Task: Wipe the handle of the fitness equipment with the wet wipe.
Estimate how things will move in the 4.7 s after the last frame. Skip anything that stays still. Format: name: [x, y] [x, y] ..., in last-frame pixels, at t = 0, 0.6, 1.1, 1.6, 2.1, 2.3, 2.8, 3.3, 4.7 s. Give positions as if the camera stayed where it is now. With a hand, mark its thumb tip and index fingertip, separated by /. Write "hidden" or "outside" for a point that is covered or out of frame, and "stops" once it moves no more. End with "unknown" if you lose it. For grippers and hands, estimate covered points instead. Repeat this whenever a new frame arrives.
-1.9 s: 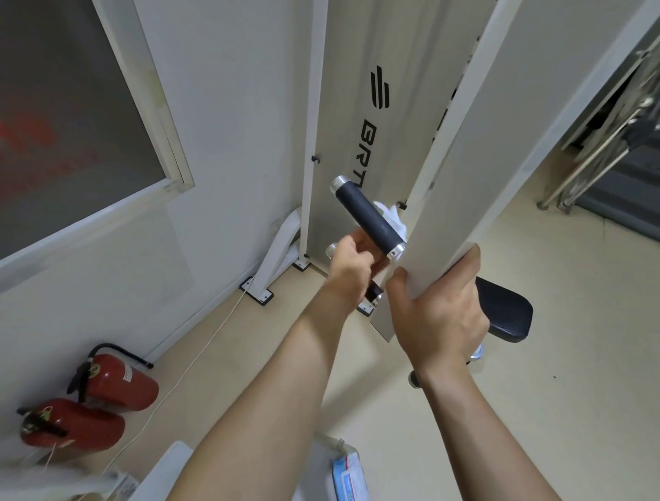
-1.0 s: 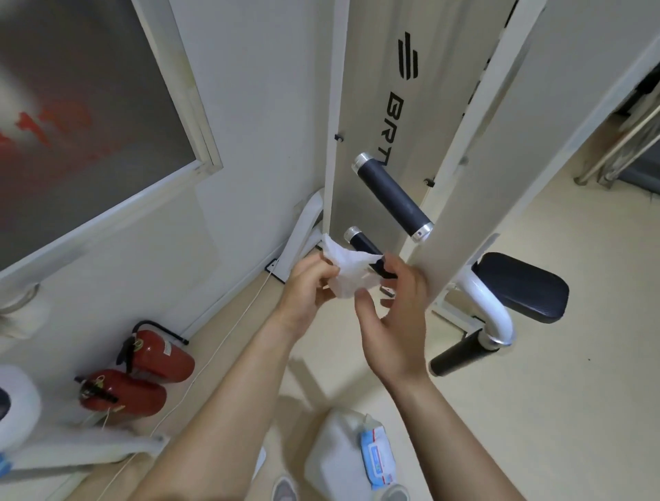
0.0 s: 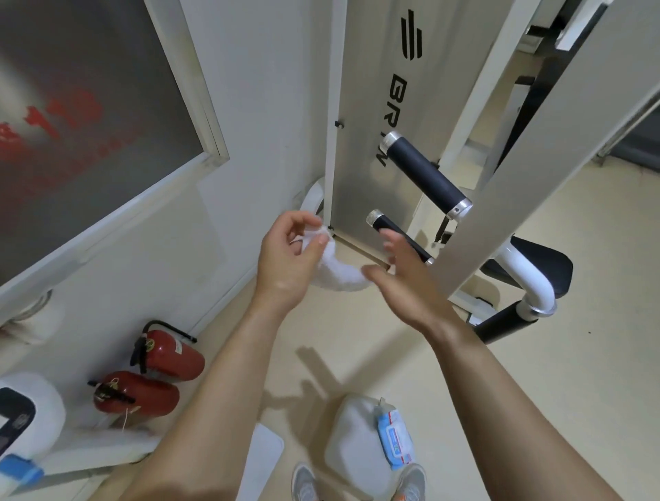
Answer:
white wet wipe: [335, 269] [345, 246] [341, 268] [345, 240] [371, 236] [388, 242] [420, 255] [419, 257] [406, 245]
left hand: [321, 236]/[319, 224] [333, 209]/[331, 195] [340, 215]/[343, 209] [311, 212]/[307, 213] [348, 249]/[359, 257] [368, 214]/[383, 237] [419, 219]/[405, 236] [412, 225]/[404, 235] [378, 213]/[405, 246]
right hand: [366, 266]/[370, 238] [369, 253]/[355, 268] [367, 261]/[351, 271] [380, 230]/[378, 212] [396, 210]/[410, 203] [420, 267]/[413, 249] [466, 210]/[535, 203] [467, 216]/[543, 208] [463, 215]/[533, 211]

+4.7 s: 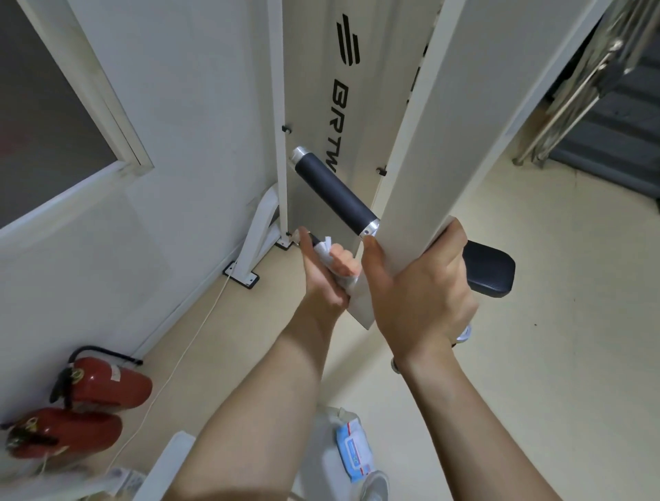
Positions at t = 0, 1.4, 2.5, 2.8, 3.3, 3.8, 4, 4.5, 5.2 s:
white wet wipe: [332, 260] [322, 257] [324, 278] [330, 352] [579, 416] [644, 268] [625, 212] [628, 110] [558, 51]
left hand: [303, 227]/[331, 262] [323, 234]/[307, 248] [316, 284]/[319, 284] [319, 348]/[347, 332] [585, 408]/[591, 431] [627, 266]/[628, 259] [619, 206]/[612, 200] [616, 101]/[608, 93] [551, 48]/[546, 42]
right hand: [371, 233]/[441, 227] [369, 243]/[436, 227] [374, 251]/[438, 225] [393, 320]/[406, 283] [580, 403]/[568, 399] outside/[649, 248] [640, 196]/[634, 196] [651, 93]/[632, 113] [567, 52]/[563, 52]

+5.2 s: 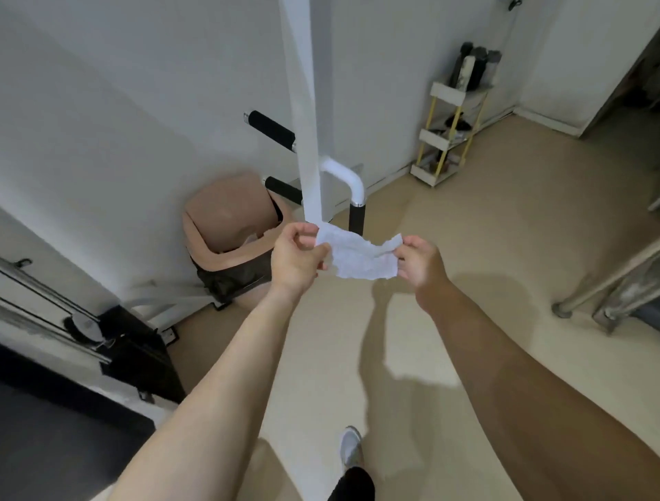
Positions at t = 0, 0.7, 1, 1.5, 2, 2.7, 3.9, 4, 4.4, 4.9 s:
white wet wipe: [359, 255] [349, 206] [347, 215] [345, 229] [342, 241] [349, 259] [356, 253] [364, 245] stops
left hand: [326, 250]/[317, 237] [345, 211]/[333, 211] [350, 169]/[348, 200] [354, 176]/[340, 206] [357, 170]/[343, 201] [358, 169]/[342, 201] [361, 168]/[347, 193] stops
right hand: [395, 255]/[387, 255] [369, 220]/[358, 197] [334, 218]/[342, 213] [332, 225]/[347, 223] [338, 231]/[346, 232] [338, 246]/[347, 251] [345, 246]/[354, 245] [348, 243]/[358, 234] [345, 231]/[352, 234] [343, 233]/[355, 230]

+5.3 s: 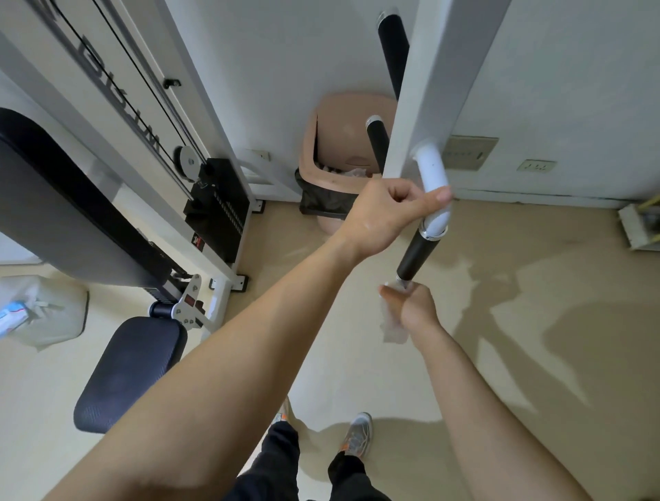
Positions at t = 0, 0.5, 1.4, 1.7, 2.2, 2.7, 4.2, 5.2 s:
white wet wipe: [393, 318] [306, 255] [299, 131] [332, 69] [395, 88] [397, 100] [411, 92] [403, 70]
left hand: [446, 190]/[411, 220] [299, 251]/[287, 238] [292, 94]/[289, 91] outside [449, 21]/[467, 29] [389, 101]/[380, 84] [413, 81]/[406, 79] [385, 69]/[384, 60]
right hand: [381, 291]/[384, 293] [326, 216]/[298, 223] [300, 158]/[305, 164] [321, 131]/[317, 137] [328, 127]/[331, 105] [392, 24]/[452, 31] [414, 46]/[478, 40] [413, 46]/[471, 34]

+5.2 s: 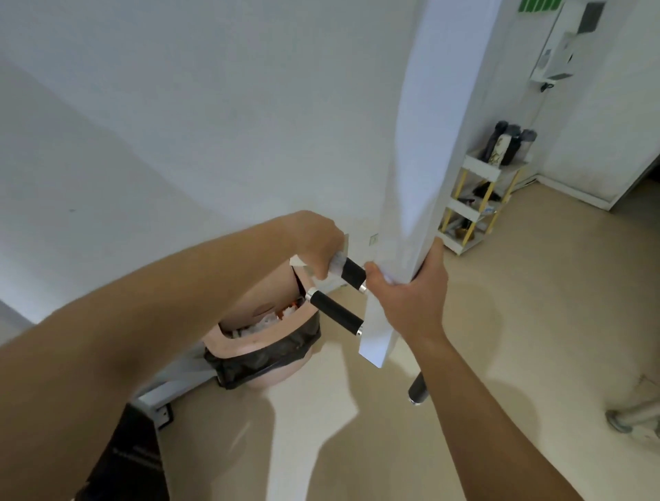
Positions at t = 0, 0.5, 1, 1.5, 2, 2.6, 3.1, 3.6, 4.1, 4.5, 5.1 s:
white wet wipe: [334, 264] [338, 267] [352, 279] [339, 270] [327, 260] [288, 303] [299, 310] [321, 314] [317, 317] [334, 319] [323, 314]
left hand: [319, 268]/[316, 264] [325, 267]/[328, 262] [344, 277]/[342, 271] [354, 289]/[348, 283] [326, 250]/[339, 241] [283, 299]/[287, 295] [288, 321]/[288, 326] [316, 325]/[314, 321] [307, 322]/[303, 327] [328, 287]/[336, 302] [318, 289]/[314, 302]
right hand: [366, 267]/[405, 251] [366, 269]/[405, 251] [364, 267]/[404, 250] [369, 265]/[409, 253] [370, 257]/[411, 243] [299, 327]/[304, 302] [308, 286]/[312, 291] [330, 276]/[325, 290] [332, 281]/[338, 284] [362, 327]/[373, 320] [361, 281]/[401, 281]

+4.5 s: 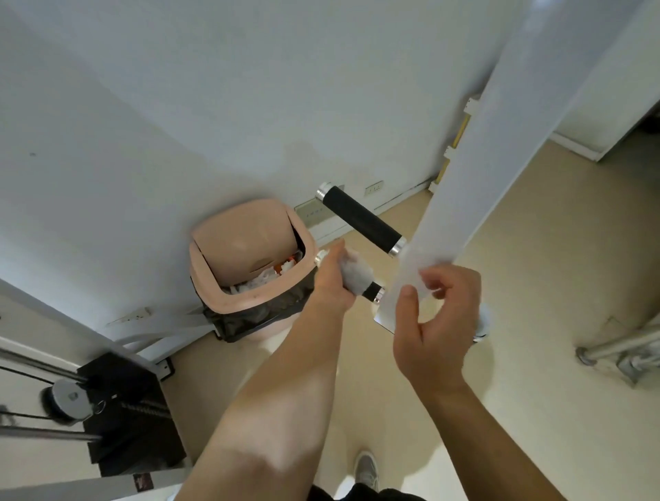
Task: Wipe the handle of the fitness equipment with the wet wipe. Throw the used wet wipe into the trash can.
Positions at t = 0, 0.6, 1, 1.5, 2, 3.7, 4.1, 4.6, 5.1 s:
white wet wipe: [355, 273] [343, 268] [382, 284] [386, 279] [357, 270] [348, 260] [350, 269] [353, 280] [355, 292]
left hand: [350, 240]/[355, 255] [337, 242]/[334, 256] [374, 256]/[375, 262] [383, 244]/[380, 258] [344, 232]/[357, 254] [344, 225]/[345, 238] unknown
right hand: [412, 282]/[422, 274] [405, 232]/[451, 230] [409, 229]/[458, 227] [414, 221]/[464, 218] [408, 222]/[455, 218] [408, 221]/[456, 215] [409, 219]/[457, 214] [410, 217]/[457, 213] [423, 228]/[493, 200]

